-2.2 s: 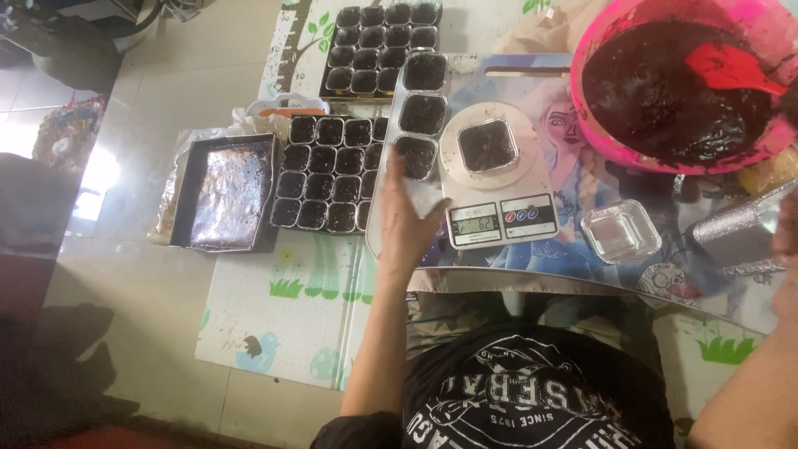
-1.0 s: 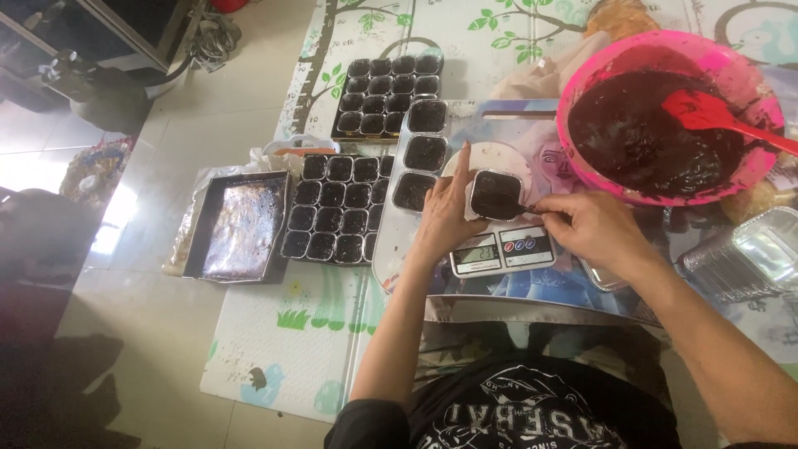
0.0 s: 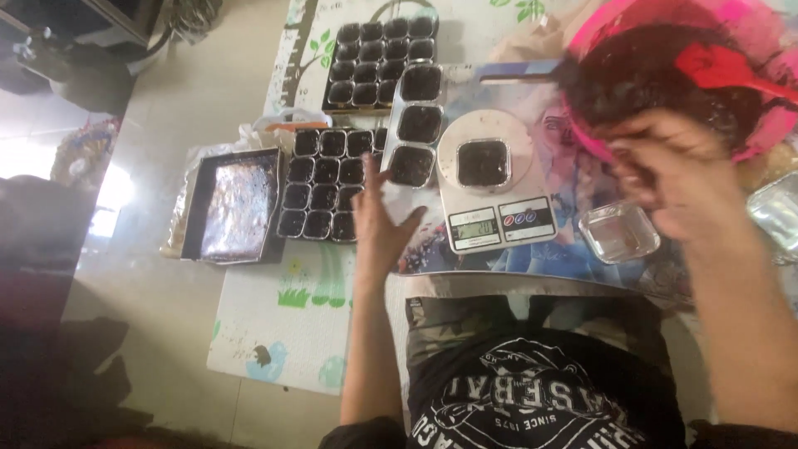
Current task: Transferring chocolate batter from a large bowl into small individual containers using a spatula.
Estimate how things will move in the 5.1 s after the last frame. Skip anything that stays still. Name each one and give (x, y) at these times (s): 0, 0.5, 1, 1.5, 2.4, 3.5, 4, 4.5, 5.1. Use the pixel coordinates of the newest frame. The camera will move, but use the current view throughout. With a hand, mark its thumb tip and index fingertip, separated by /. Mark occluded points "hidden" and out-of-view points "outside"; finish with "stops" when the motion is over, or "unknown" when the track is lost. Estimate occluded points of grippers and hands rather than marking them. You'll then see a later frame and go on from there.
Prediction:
square foil cup: (483, 163) (483, 163) (483, 163) (478, 117) (470, 79) stops
square foil cup: (620, 232) (620, 232) (620, 232) (620, 232) (620, 232) (613, 207) (620, 205) (527, 194) (624, 133)
batter-coated metal spoon: (598, 122) (725, 130) (745, 119) (738, 128) (725, 98) (688, 121) (681, 152) (743, 86) (758, 76)
left hand: (423, 212)/(368, 156) (389, 227)/(328, 179) (462, 222)/(423, 146) (472, 156)/(489, 74) (603, 214)/(607, 184) (589, 178)/(592, 160) (593, 173)/(596, 160) (529, 173)/(538, 141) (592, 152)/(600, 118)
right hand: (626, 138)/(621, 128) (746, 154)/(730, 134) (775, 154)/(774, 132) (759, 170)/(756, 141) outside/(775, 97) (723, 147)/(727, 147) (712, 156)/(694, 155) (780, 99)/(759, 81) outside/(797, 65)

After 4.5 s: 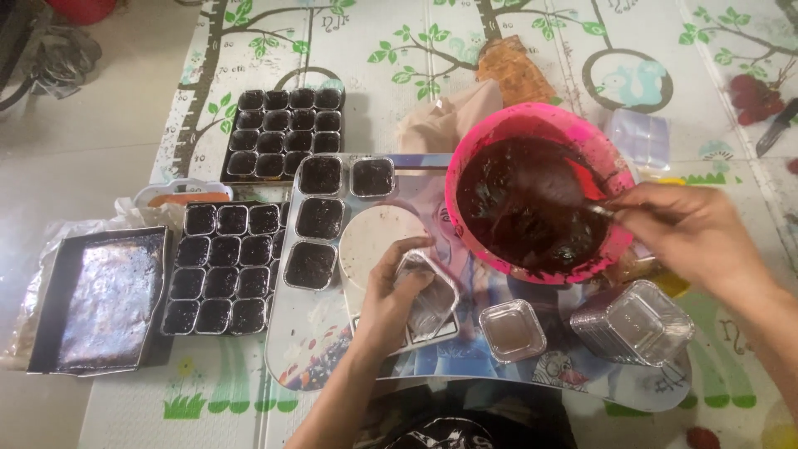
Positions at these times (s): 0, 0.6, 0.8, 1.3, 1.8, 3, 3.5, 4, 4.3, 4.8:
square foil cup: (428, 291) (509, 236) (501, 239) (500, 279) (504, 291) (477, 306) (475, 311) (476, 324) (479, 323) (468, 319)
batter-coated metal spoon: (596, 208) (606, 219) (583, 248) (553, 299) (547, 323) (524, 324) (535, 325) (514, 335) (526, 329) (520, 357)
left hand: (426, 280)/(433, 246) (482, 261)/(488, 224) (477, 271)/(478, 225) (473, 322)/(465, 258) (478, 332)/(472, 277) (429, 275)/(486, 287) (437, 277)/(487, 299) (443, 286)/(493, 305) (440, 288)/(487, 301) (431, 284)/(479, 297)
right hand: (623, 224)/(607, 206) (648, 249)/(632, 216) (614, 282)/(611, 255) (580, 334)/(574, 308) (564, 353)/(561, 325) (551, 351)/(543, 339) (572, 357)/(560, 335) (571, 358)/(537, 344) (594, 367)/(550, 337) (604, 404)/(550, 370)

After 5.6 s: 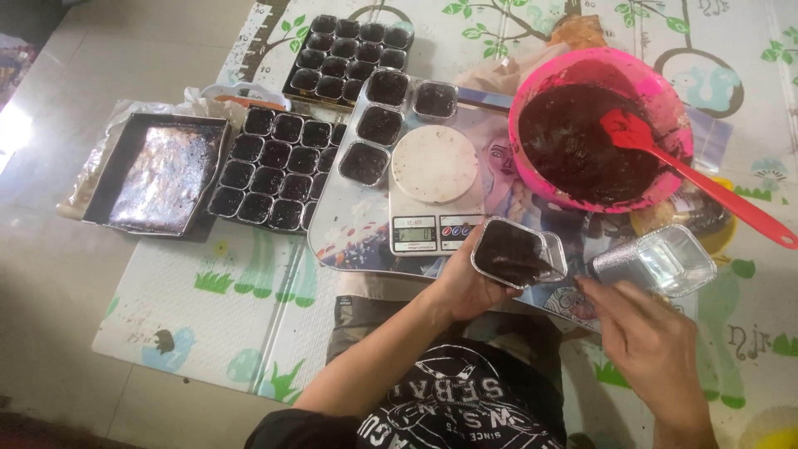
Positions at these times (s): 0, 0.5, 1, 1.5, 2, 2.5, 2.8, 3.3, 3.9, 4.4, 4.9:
square foil cup: (507, 252) (507, 253) (517, 256) (455, 171) (445, 160) (437, 167) (437, 167) (448, 167) (434, 230) (456, 233) (454, 232)
batter-coated metal spoon: (560, 272) (551, 269) (555, 265) (659, 213) hidden hidden hidden (622, 210) (510, 241) (497, 249) (482, 255)
left hand: (477, 218)/(524, 238) (478, 217)/(524, 238) (479, 222)/(524, 231) (446, 156)/(445, 158) (436, 162)/(422, 134) (634, 414)/(669, 390) (550, 290)/(564, 252) (465, 194)/(431, 124) (409, 245)/(459, 187) (419, 204)/(465, 207) (418, 202)/(449, 208)
right hand: (605, 307)/(586, 278) (601, 305)/(583, 280) (580, 285)/(566, 274) (651, 262)/(636, 246) (696, 257)/(683, 247) (677, 237)/(657, 248) (691, 257)/(676, 258) (617, 242)/(631, 224) (533, 267)/(529, 245) (515, 276)/(505, 243) (513, 285)/(494, 256)

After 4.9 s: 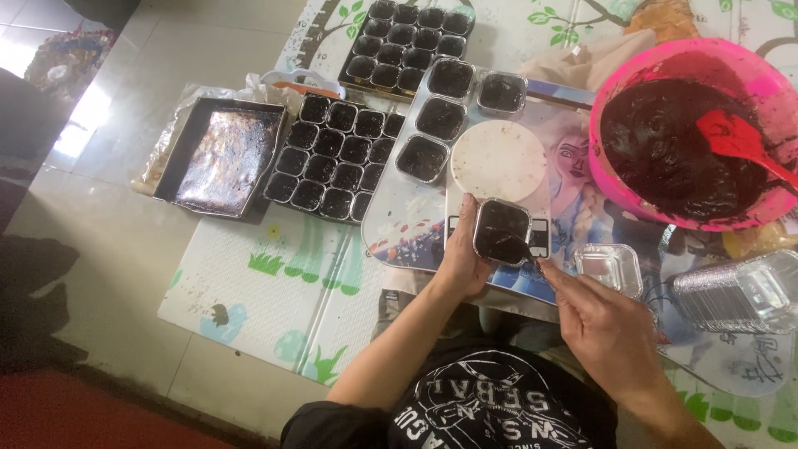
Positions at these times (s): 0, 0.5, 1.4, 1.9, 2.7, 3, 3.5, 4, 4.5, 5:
square foil cup: (503, 232) (505, 240) (500, 181) (487, 171) (487, 167) (486, 174) (478, 165) (508, 206) (531, 238) (529, 242)
batter-coated metal spoon: (532, 258) (539, 263) (731, 150) (735, 196) (741, 195) (714, 200) (690, 219) (680, 214) (572, 255) (568, 269)
left hand: (465, 199)/(498, 206) (478, 203)/(514, 219) (477, 196)/(481, 160) (462, 155)/(458, 132) (446, 179)/(435, 144) (489, 212)/(459, 138) (489, 196)/(447, 125) (507, 242)/(455, 143) (514, 278)/(502, 161) (513, 281)/(506, 163)
right hand: (565, 293)/(546, 261) (569, 282)/(551, 265) (740, 188)/(751, 165) (749, 234)/(753, 205) (767, 233)/(762, 230) (726, 233)/(728, 200) (724, 268)/(720, 238) (711, 256)/(712, 231) (615, 291)/(597, 260) (607, 297)/(591, 275)

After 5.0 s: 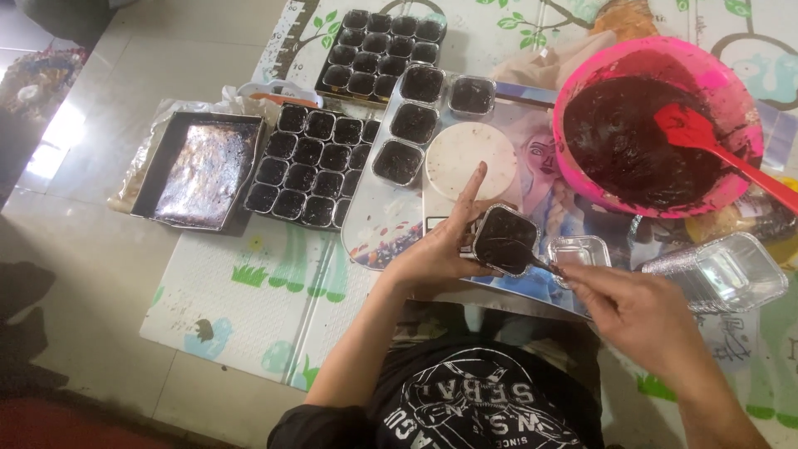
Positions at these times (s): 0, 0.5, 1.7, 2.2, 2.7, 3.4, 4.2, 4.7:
square foil cup: (505, 239) (502, 233) (469, 176) (469, 176) (471, 181) (466, 182) (463, 171) (463, 171)
batter-coated metal spoon: (545, 264) (547, 260) hidden (746, 169) (518, 203) (523, 200) (737, 204) (759, 208)
left hand: (493, 278)/(480, 164) (493, 270)/(473, 165) (418, 201)/(359, 147) (426, 206)/(373, 148) (481, 210)/(444, 126) (465, 216)/(431, 136) (297, 308)/(295, 294) outside

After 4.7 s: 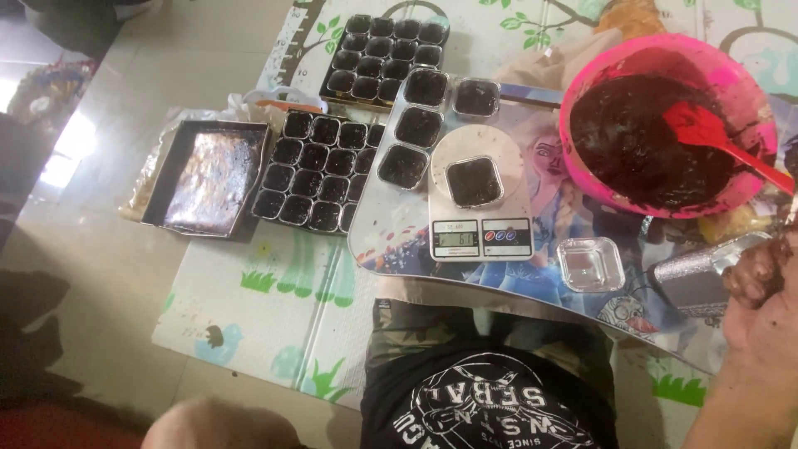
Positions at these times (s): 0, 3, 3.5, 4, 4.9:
square metal baking pan: (207, 177) (207, 177) (196, 149) (227, 170) (155, 150)
left hand: outside (554, 148)/(546, 77) (188, 212)/(178, 224) (240, 223)/(246, 236) (173, 258)/(179, 267)

